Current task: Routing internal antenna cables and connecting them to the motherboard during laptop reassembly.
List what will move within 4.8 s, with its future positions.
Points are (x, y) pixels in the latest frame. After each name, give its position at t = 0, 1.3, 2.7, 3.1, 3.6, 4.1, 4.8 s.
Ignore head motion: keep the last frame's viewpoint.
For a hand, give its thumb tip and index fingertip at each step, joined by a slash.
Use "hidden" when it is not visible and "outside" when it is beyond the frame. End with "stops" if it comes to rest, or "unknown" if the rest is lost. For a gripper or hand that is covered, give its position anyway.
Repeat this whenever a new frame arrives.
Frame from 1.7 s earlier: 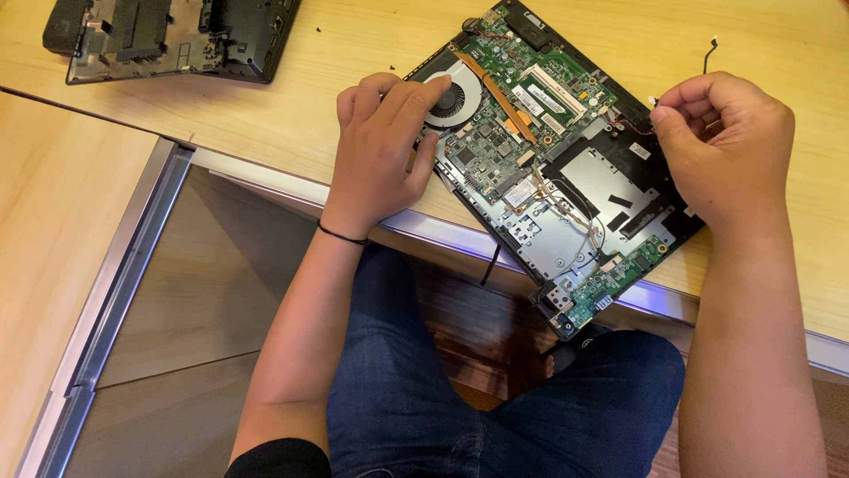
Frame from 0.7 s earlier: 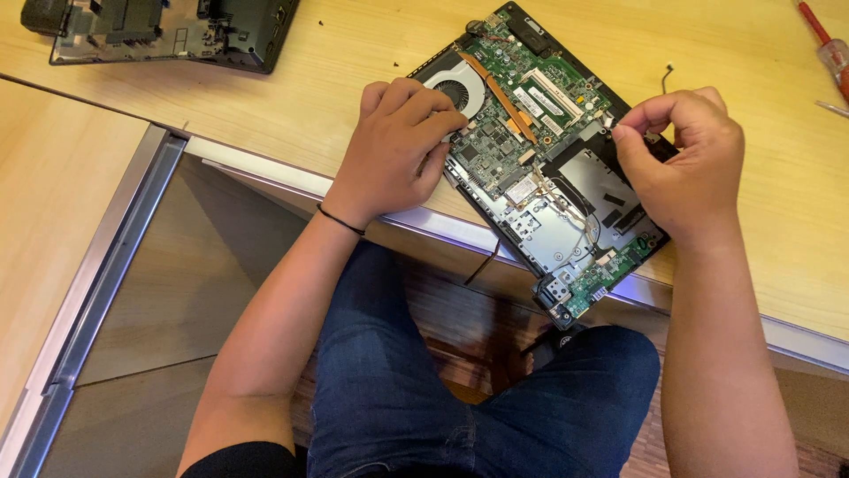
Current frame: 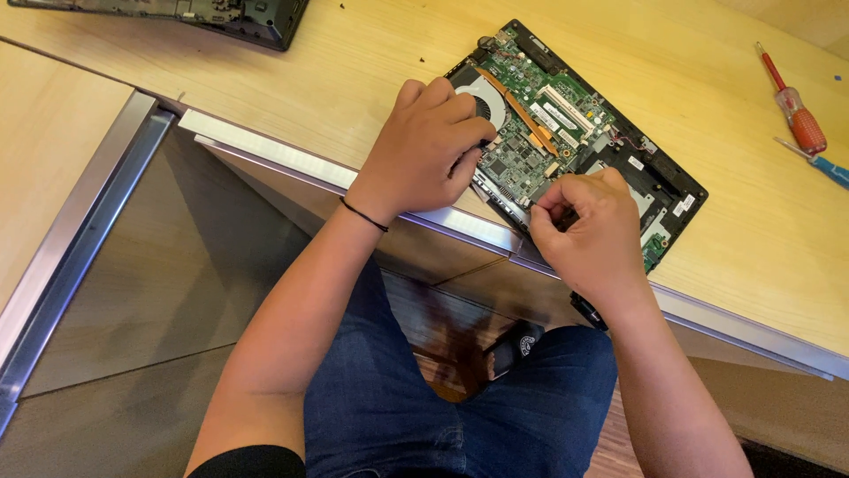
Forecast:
left hand: (473, 149)/(483, 145) (472, 151)/(479, 147) (476, 147)/(479, 148) (474, 146)/(479, 146) (473, 144)/(481, 144) (473, 143)/(481, 142) (422, 113)/(446, 77)
right hand: (541, 211)/(542, 224) (530, 198)/(530, 216) (527, 204)/(528, 209) (526, 203)/(528, 212) (528, 211)/(531, 210) stops

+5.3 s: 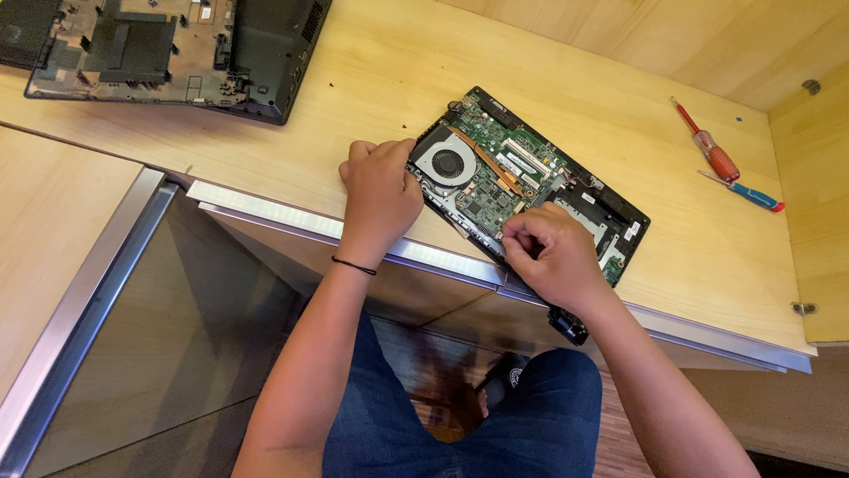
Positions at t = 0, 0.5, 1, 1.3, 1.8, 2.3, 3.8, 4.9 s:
thin black cable with white connectors: (523, 243) (520, 241) (541, 255) (542, 254) (551, 258) (553, 267) (568, 414) (587, 417)
left hand: (402, 180)/(414, 147) (407, 179)/(414, 146) (405, 220)/(403, 185) (407, 219)/(403, 182) (405, 216)/(409, 176) (534, 267)/(547, 256) outside (557, 410)/(543, 389)
right hand: (508, 240)/(507, 241) (505, 243)/(504, 240) (523, 254)/(521, 251) (524, 252)/(522, 249) (532, 251)/(529, 250) (546, 263)/(542, 264) (568, 418)/(569, 405) (573, 435)/(577, 424)

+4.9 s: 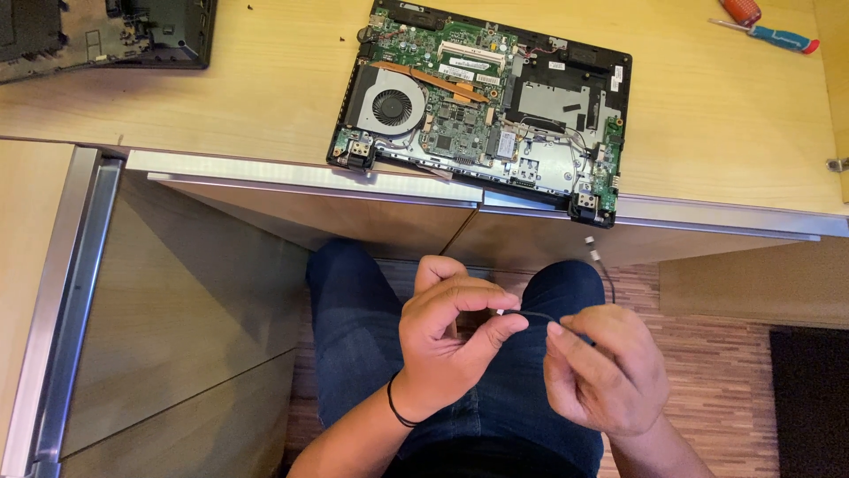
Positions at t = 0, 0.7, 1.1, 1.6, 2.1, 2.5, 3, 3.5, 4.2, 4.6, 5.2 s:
thin black cable with white connectors: (564, 323) (538, 163) (507, 159) (506, 159) (504, 158) (503, 158) (503, 159) (504, 168) (500, 164) (493, 169) (505, 162)
left hand: (527, 320)/(511, 301) (332, 145)/(340, 119) (296, 136)/(315, 118) (293, 145)/(318, 122) (295, 147)/(318, 122) (298, 148)/(318, 121) (303, 147)/(323, 123) (309, 152)/(327, 125) stops
right hand: (555, 342)/(556, 331) (515, 150)/(523, 155) (495, 150)/(500, 156) (501, 153)/(498, 155) (500, 145)/(498, 153) (496, 146)/(498, 155) (490, 158)/(487, 156) stops

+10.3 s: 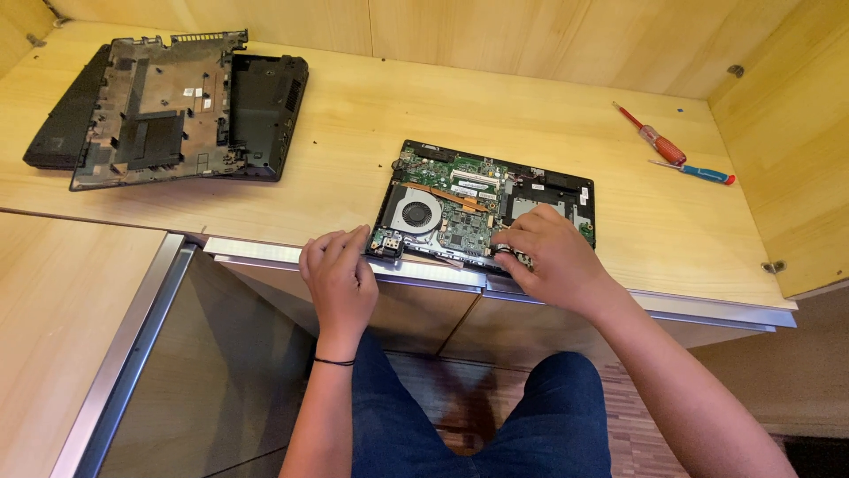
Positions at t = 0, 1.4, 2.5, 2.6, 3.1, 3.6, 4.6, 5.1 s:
left hand: (356, 257)/(368, 231) (471, 254)/(487, 246) (481, 256)/(491, 250) (482, 256)/(492, 249) (483, 256)/(491, 256) (478, 257)/(488, 246) (481, 257)/(491, 250) (476, 258)/(491, 255)
right hand: (500, 258)/(496, 245) (506, 253)/(510, 260) (509, 253)/(510, 260) (509, 254)/(510, 261) (503, 252)/(499, 252) stops

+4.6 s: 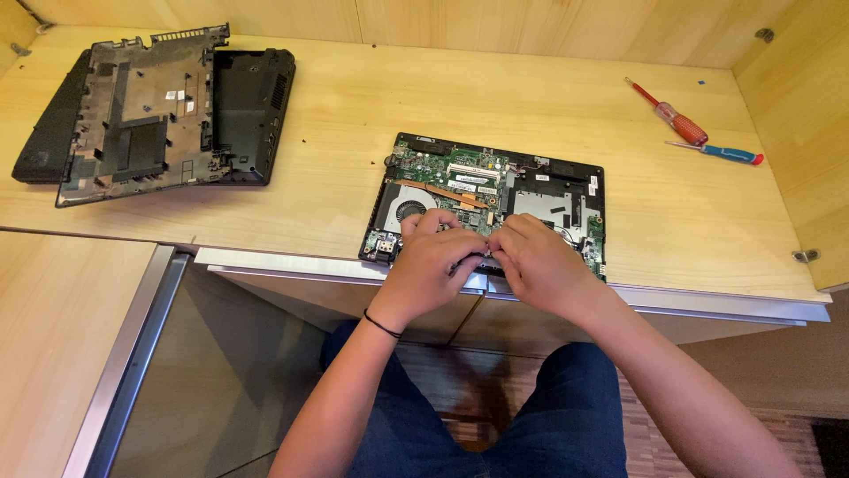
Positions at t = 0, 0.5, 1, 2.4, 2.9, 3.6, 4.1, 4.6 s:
thin black cable with white connectors: (497, 252) (505, 250) (525, 254) stops
black laptop bottom cover: (145, 117) (145, 117) (145, 117) (152, 78) (231, 93) (541, 182) (560, 303) (268, 246)
left hand: (477, 260)/(487, 252) (472, 261)/(487, 258) (476, 256)/(486, 254) (156, 152)/(166, 110) (87, 167)/(69, 163) (376, 118)/(365, 81) (448, 280)/(469, 275) (206, 331)/(217, 280)
right hand: (498, 253)/(499, 253) (499, 257)/(499, 255) (569, 290)/(571, 274) (631, 349)/(632, 331) (592, 241)/(581, 231) (688, 238)/(714, 201) (692, 195)/(668, 159) (597, 245)/(595, 241)

